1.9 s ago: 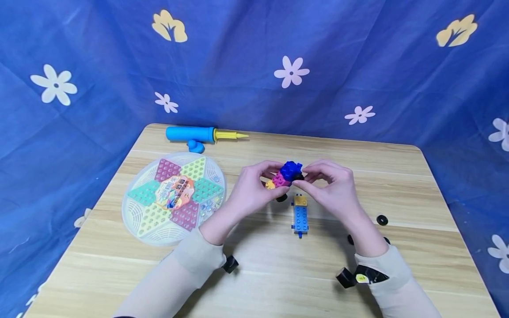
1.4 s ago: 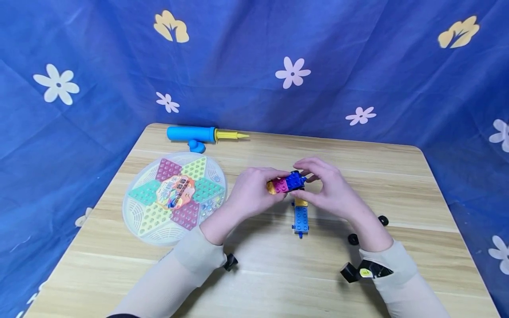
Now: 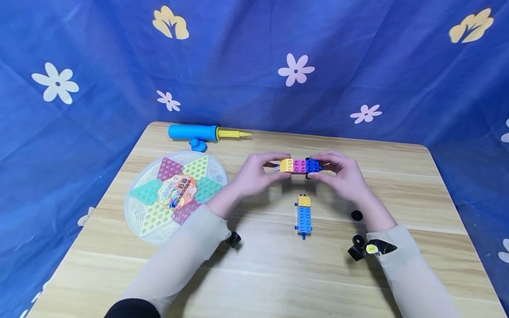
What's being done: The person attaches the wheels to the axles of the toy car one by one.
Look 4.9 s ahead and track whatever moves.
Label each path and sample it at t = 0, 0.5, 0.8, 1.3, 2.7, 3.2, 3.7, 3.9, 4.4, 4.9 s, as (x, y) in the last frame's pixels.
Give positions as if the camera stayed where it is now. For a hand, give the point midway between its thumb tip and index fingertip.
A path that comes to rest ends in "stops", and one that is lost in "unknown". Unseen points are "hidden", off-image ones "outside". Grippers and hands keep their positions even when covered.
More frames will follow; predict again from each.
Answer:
yellow, pink and dark blue block car: (299, 166) (298, 148) stops
light blue and yellow block car: (305, 216) (305, 216) (305, 216) (305, 216) (305, 216) (306, 217) (304, 215) (302, 204) (295, 191) (294, 186)
black toy wheel: (359, 240) (359, 240) (359, 240) (359, 240) (359, 240) (359, 240) (359, 240) (359, 241) (352, 233) (340, 203)
left hand: (277, 165) (278, 146) (277, 143) (276, 143) (287, 199) (295, 217) (296, 214) (295, 206) (286, 195) (286, 190)
right hand: (298, 167) (296, 148) (295, 146) (294, 147) (327, 182) (337, 218) (343, 246) (343, 245) (337, 234) (327, 206)

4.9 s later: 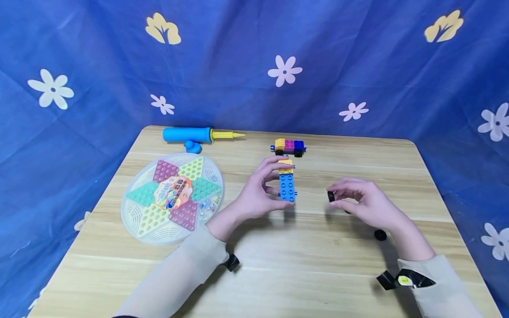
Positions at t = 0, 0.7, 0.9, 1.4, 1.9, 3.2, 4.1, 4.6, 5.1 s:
light blue and yellow block car: (286, 181) (290, 178) (288, 176) (289, 177) (290, 176) (290, 175) (295, 167) (294, 165) (282, 167)
black toy wheel: (331, 196) (305, 185) (303, 186) (302, 188) (300, 187) (303, 187) (307, 182) (305, 182) (291, 184)
left hand: (279, 185) (283, 182) (280, 181) (279, 181) (281, 180) (280, 182) (277, 159) (280, 158) (271, 159)
right hand: (318, 200) (294, 189) (291, 190) (290, 190) (286, 192) (278, 191) (281, 183) (281, 184) (291, 189)

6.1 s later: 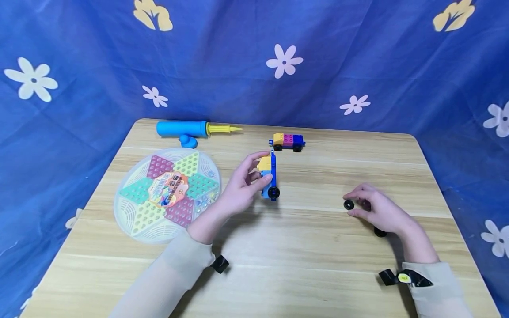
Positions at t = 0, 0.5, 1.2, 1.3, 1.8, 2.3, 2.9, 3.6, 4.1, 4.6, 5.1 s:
light blue and yellow block car: (268, 176) (273, 179) (283, 182) (285, 184) (291, 189) (291, 190) (293, 190) (291, 192) (289, 191) (286, 187) (286, 186)
black toy wheel: (274, 193) (278, 196) (288, 201) (290, 202) (296, 208) (295, 207) (299, 207) (296, 211) (292, 211) (280, 206) (280, 195)
black toy wheel: (348, 204) (342, 194) (322, 182) (320, 180) (307, 179) (302, 180) (303, 179) (303, 181) (301, 184) hidden hidden
left hand: (257, 163) (262, 168) (273, 173) (275, 174) (281, 180) (282, 180) (285, 180) (284, 183) (281, 183) (277, 190) (275, 188)
right hand: (334, 206) (328, 196) (307, 187) (304, 185) (290, 183) (285, 183) (287, 182) (286, 184) (289, 183) (284, 187) (280, 188)

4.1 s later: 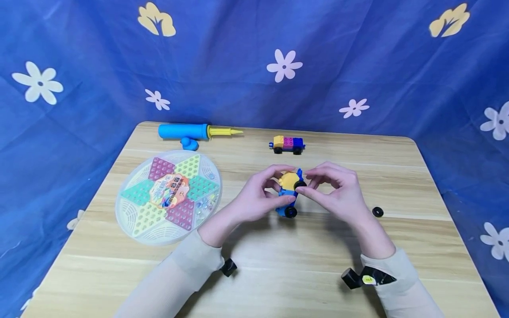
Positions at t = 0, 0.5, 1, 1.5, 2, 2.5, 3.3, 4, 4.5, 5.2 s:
light blue and yellow block car: (289, 193) (285, 189) (285, 188) (292, 180) (292, 174) (285, 174) (274, 168) (267, 167) (260, 169) (261, 173)
black toy wheel: (291, 212) (280, 207) (280, 196) (280, 185) hidden hidden hidden (270, 152) (263, 153) (266, 158)
black toy wheel: (300, 185) hidden hidden hidden hidden hidden (286, 175) (278, 175) (270, 177) (271, 182)
black toy wheel: (378, 212) (378, 212) (378, 212) (378, 212) (378, 212) (378, 212) (378, 212) (378, 212) (378, 212) (373, 199)
left hand: (281, 184) (277, 191) (275, 189) (272, 174) (265, 163) (268, 160) (258, 155) (253, 154) (247, 156) (249, 160)
right hand: (289, 184) (283, 189) (279, 190) (290, 186) (291, 183) (280, 189) (305, 182) (336, 179) (355, 198) (358, 202)

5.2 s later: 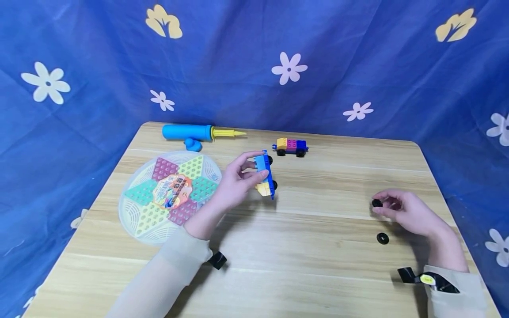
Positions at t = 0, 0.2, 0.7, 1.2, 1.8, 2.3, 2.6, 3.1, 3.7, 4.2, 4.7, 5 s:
light blue and yellow block car: (265, 175) (269, 177) (279, 179) (281, 177) (283, 178) (284, 179) (281, 179) (280, 179) (276, 180) (268, 185) stops
black toy wheel: (270, 160) (274, 161) (285, 163) (286, 161) (289, 161) hidden hidden hidden (282, 163) (274, 168) stops
black toy wheel: (274, 185) (278, 188) (289, 191) (291, 188) hidden hidden hidden hidden hidden hidden hidden hidden
black toy wheel: (377, 204) (370, 194) (336, 190) (310, 192) (293, 196) (289, 196) (287, 197) (285, 197) (281, 197) (271, 206) (273, 204) (275, 203)
left hand: (253, 162) (256, 161) (269, 168) (270, 164) (273, 166) (274, 167) (272, 167) (271, 168) (266, 167) (258, 172) stops
right hand: (361, 206) (354, 196) (320, 194) (294, 195) (277, 199) (274, 199) (272, 200) (270, 200) (313, 193) (353, 208) (367, 234) (366, 239)

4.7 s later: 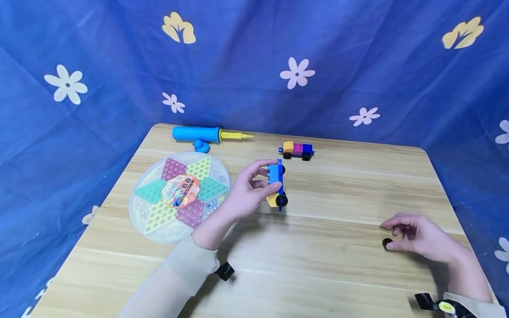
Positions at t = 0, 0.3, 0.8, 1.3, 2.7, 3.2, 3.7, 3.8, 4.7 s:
light blue and yellow block car: (276, 185) (277, 185) (278, 187) (281, 188) (292, 192) (292, 193) (293, 195) (294, 196) (285, 187)
black toy wheel: (282, 201) (282, 200) (282, 202) (285, 204) (296, 208) (297, 210) (299, 212) (298, 213) hidden
black toy wheel: (387, 244) (389, 240) (381, 223) (359, 196) (304, 179) (301, 181) (301, 181) (300, 182) (297, 189)
left hand: (266, 173) (267, 173) (268, 174) (271, 176) (284, 181) (285, 183) (286, 185) (287, 186) (276, 186)
right hand: (373, 237) (372, 243) (365, 226) (344, 200) (286, 183) stops

